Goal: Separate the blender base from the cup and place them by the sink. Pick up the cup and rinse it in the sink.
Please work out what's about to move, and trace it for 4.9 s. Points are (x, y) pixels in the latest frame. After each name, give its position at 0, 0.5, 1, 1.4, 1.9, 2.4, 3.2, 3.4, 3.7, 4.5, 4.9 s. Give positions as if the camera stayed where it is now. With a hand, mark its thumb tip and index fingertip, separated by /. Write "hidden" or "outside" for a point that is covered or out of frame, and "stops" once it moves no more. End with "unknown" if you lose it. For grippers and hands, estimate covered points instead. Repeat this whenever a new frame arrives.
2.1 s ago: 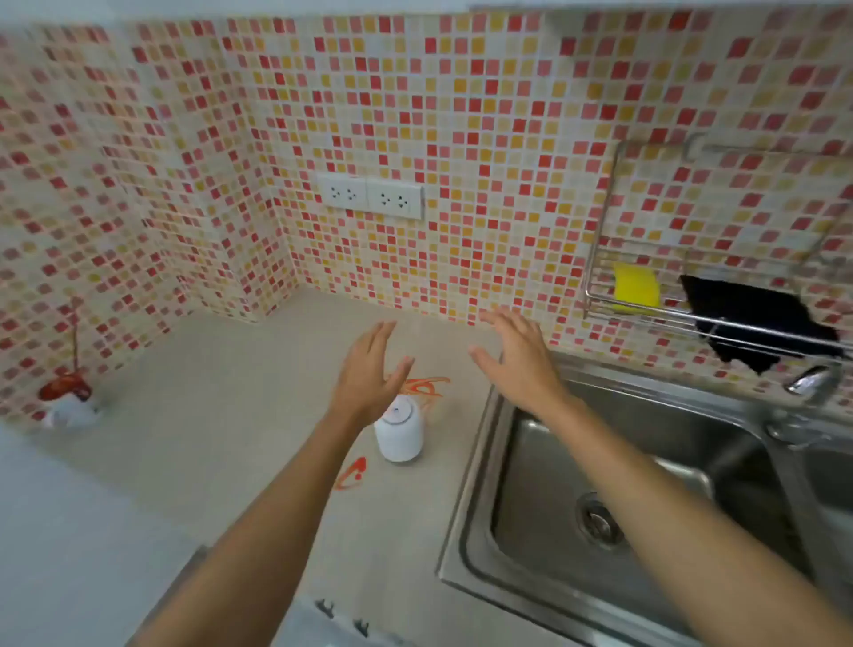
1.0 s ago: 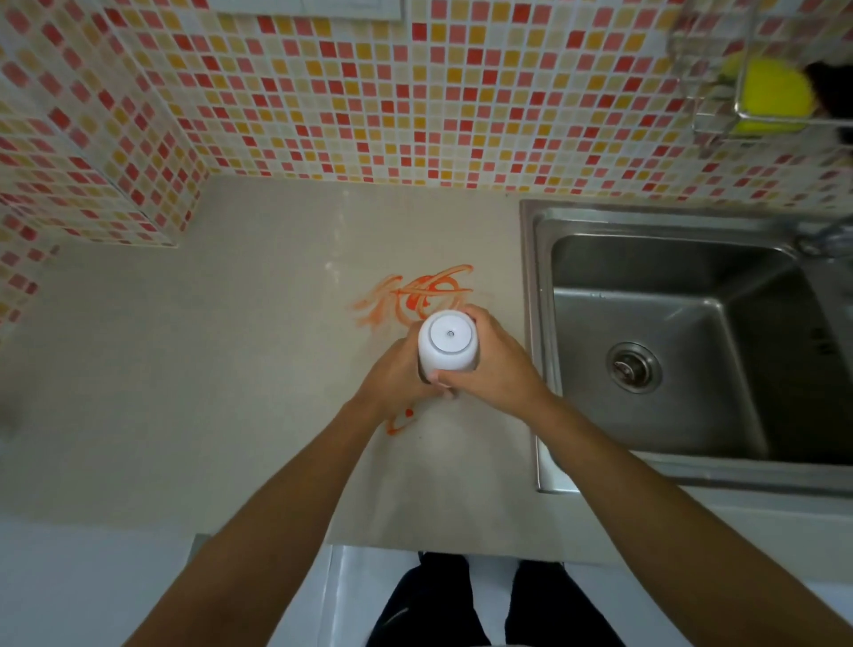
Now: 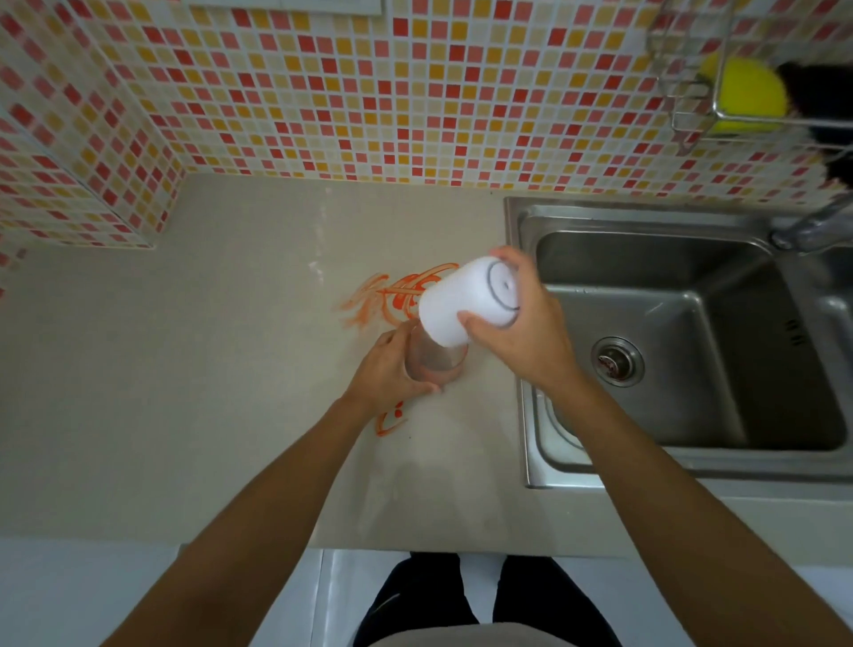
white blender base: (468, 302) (525, 326) (492, 348) (472, 350) stops
clear plastic blender cup: (436, 355) (437, 347) (398, 329) (381, 334) (430, 245) (652, 267) (662, 384) (655, 386) (646, 390) (736, 313) (819, 237)
left hand: (444, 392)/(418, 319) (457, 384)/(429, 327) (428, 358)/(386, 309) (413, 363)/(367, 319) (468, 279)/(409, 227) (684, 308)/(638, 241) (657, 415)/(652, 364) (638, 418)/(650, 366) (614, 413)/(640, 374) (738, 337)/(724, 278) (826, 265)/(793, 213)
right hand: (461, 317)/(494, 255) (538, 333)/(538, 323) (472, 384)/(503, 335) (452, 388)/(486, 331) (537, 349)/(565, 300) (698, 348)/(723, 305) (746, 443)/(744, 421) (749, 442)/(741, 423) (757, 445)/(738, 427) (796, 381)/(789, 375) outside

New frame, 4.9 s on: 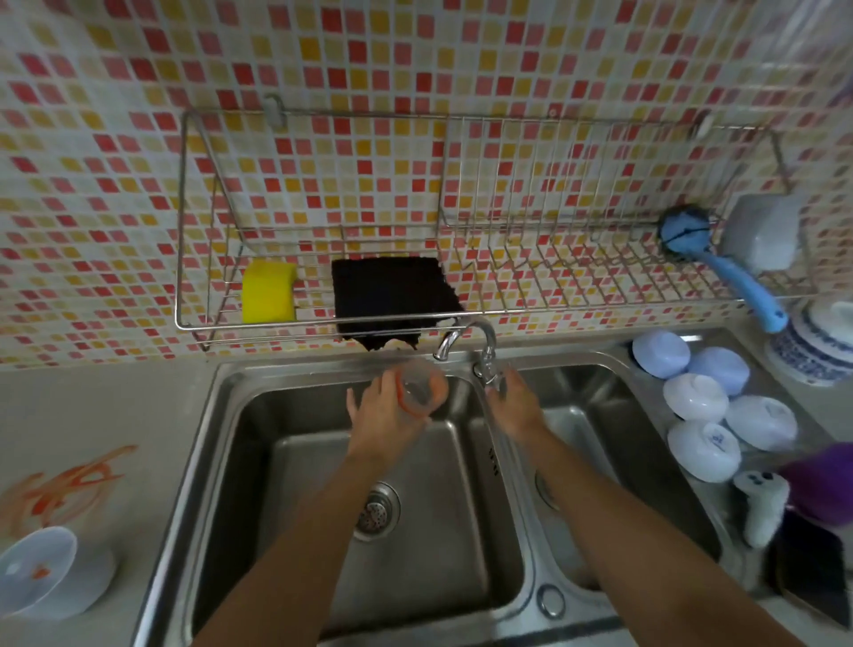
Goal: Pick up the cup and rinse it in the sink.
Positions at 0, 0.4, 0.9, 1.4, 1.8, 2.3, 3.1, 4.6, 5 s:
clear plastic blender cup: (420, 388) (426, 378) (431, 383) (431, 393) (434, 401) (435, 387) (443, 398) (395, 478) (345, 487)
left hand: (429, 413)/(398, 369) (440, 402)/(406, 356) (447, 410)/(414, 366) (450, 425)/(419, 378) (453, 429)/(421, 388) (458, 412)/(425, 374) (459, 423)/(429, 385) (375, 500)/(387, 461) (372, 507)/(339, 470)
right hand: (487, 390)/(496, 377) (471, 394)/(464, 372) (467, 400)/(466, 374) (469, 402)/(465, 375) (483, 391)/(483, 362) (487, 438)/(502, 409) (505, 485)/(504, 441) (500, 480)/(504, 441) (487, 472)/(500, 436)

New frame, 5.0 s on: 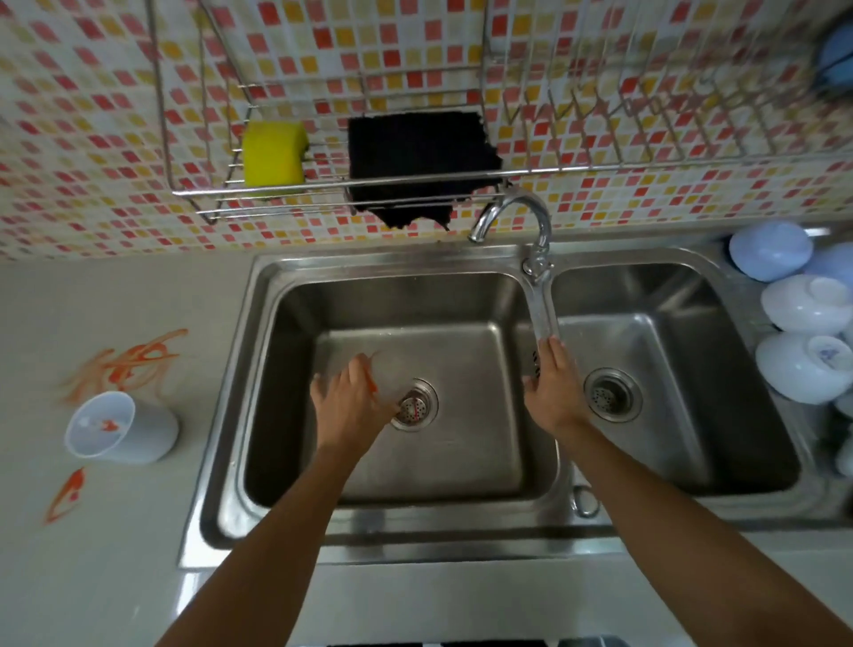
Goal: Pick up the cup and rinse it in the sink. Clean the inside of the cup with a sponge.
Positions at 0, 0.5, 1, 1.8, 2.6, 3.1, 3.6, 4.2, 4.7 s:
clear plastic blender cup: (376, 378) (293, 326) (243, 297) (288, 313) (329, 298) (328, 302) (318, 300) (332, 301) (331, 301)
yellow sponge: (273, 155) (273, 155) (261, 146) (327, 270) (360, 309) (362, 325) (353, 305) (349, 313) (346, 315)
left hand: (402, 398)/(370, 361) (319, 353)/(280, 302) (282, 321)/(220, 260) (313, 343)/(283, 283) (344, 328)/(322, 261) (341, 342)/(323, 267) (327, 340)/(306, 267) (339, 332)/(324, 267) (337, 329)/(323, 269)
right hand: (528, 374)/(546, 338) (303, 261)/(296, 241) (226, 160)/(255, 141) (318, 291)/(299, 244) (373, 332)/(349, 313) (371, 342)/(348, 320) (375, 325)/(344, 306) (365, 329)/(343, 309) (361, 346)/(332, 321)

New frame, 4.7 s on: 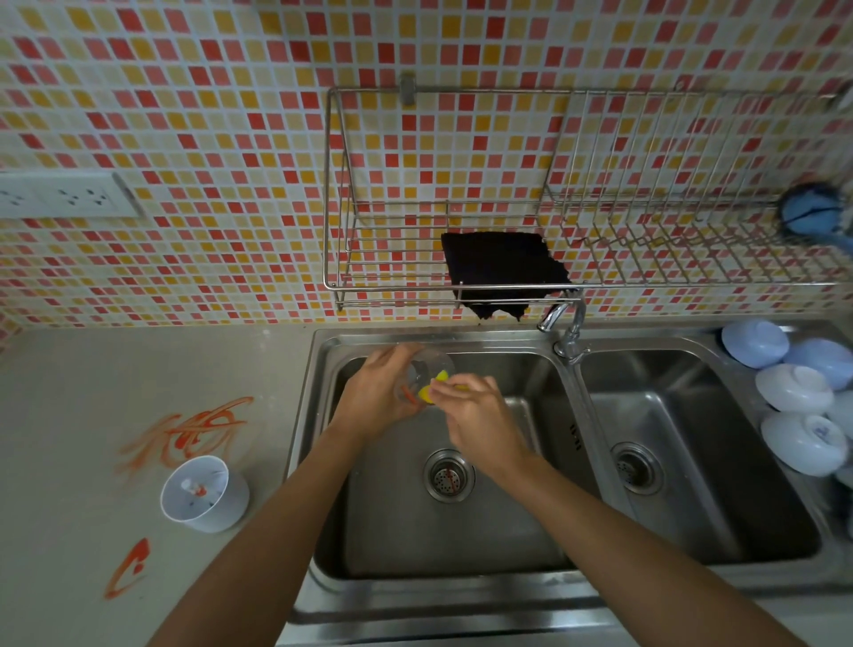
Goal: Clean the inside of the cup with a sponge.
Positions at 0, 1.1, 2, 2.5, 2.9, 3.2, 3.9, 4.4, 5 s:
clear plastic blender cup: (426, 376) (414, 360) (422, 360) (423, 359) (424, 358) (418, 363) (418, 364) (415, 364) (413, 355)
yellow sponge: (433, 388) (432, 370) (423, 377) (433, 371) (441, 366) (420, 379) (420, 378) (431, 369) (431, 389)
left hand: (429, 400)/(423, 349) (420, 394)/(411, 331) (428, 386)/(421, 332) (430, 388)/(419, 330) (428, 392)/(420, 328) (427, 391)/(418, 332) (422, 391)/(414, 339) (424, 392)/(410, 330) (419, 388)/(410, 326)
right hand: (450, 416)/(429, 394) (448, 393)/(427, 380) (438, 398)/(413, 380) (450, 392)/(435, 386) (461, 387)/(443, 380) (434, 391)/(414, 377) (428, 391)/(407, 387) (448, 386)/(434, 387) (422, 373)/(406, 363)

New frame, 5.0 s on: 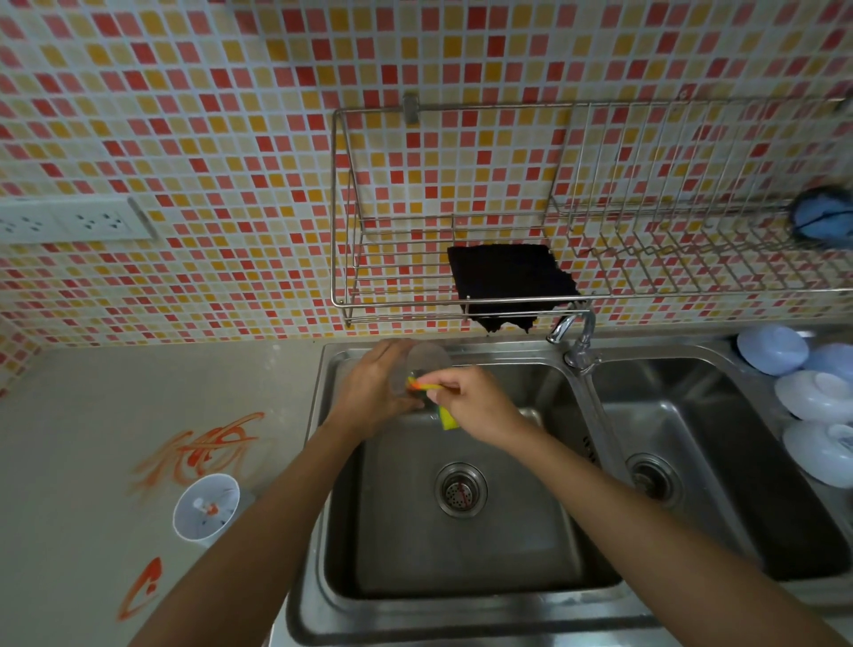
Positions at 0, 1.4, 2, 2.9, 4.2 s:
yellow sponge: (440, 404) (433, 392) (437, 393) (430, 392) (436, 385)
right hand: (431, 388)/(414, 378) (446, 395)/(424, 381) (448, 409)/(425, 396) (442, 399)/(419, 385) (460, 414)/(432, 401)

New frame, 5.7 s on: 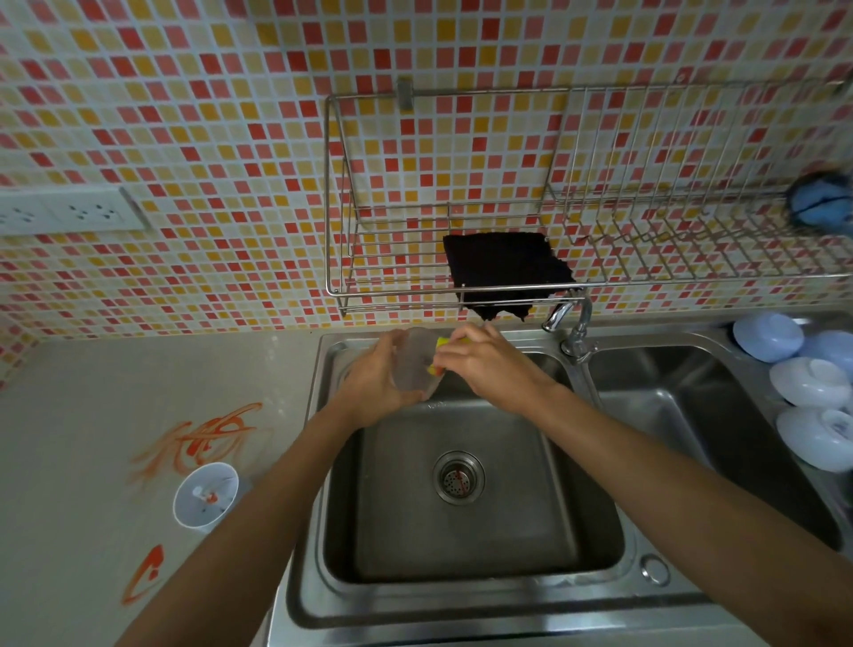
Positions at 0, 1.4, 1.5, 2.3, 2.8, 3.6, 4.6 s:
clear plastic blender cup: (416, 362) (420, 363) (420, 363) (430, 359) (428, 358) (410, 358) (379, 369)
yellow sponge: (439, 354) (448, 351) (448, 352) (435, 377) (435, 370) (446, 368) (401, 267)
left hand: (430, 394)/(407, 333) (428, 400)/(411, 327) (427, 399)/(414, 334) (427, 391)/(420, 332) (427, 393)/(418, 335) (413, 387)/(396, 332) (402, 397)/(364, 351)
right hand: (467, 380)/(439, 368) (465, 387)/(444, 372) (467, 386)/(445, 372) (456, 381)/(430, 384) (441, 398)/(409, 389) (462, 380)/(443, 369) (397, 245)/(410, 267)

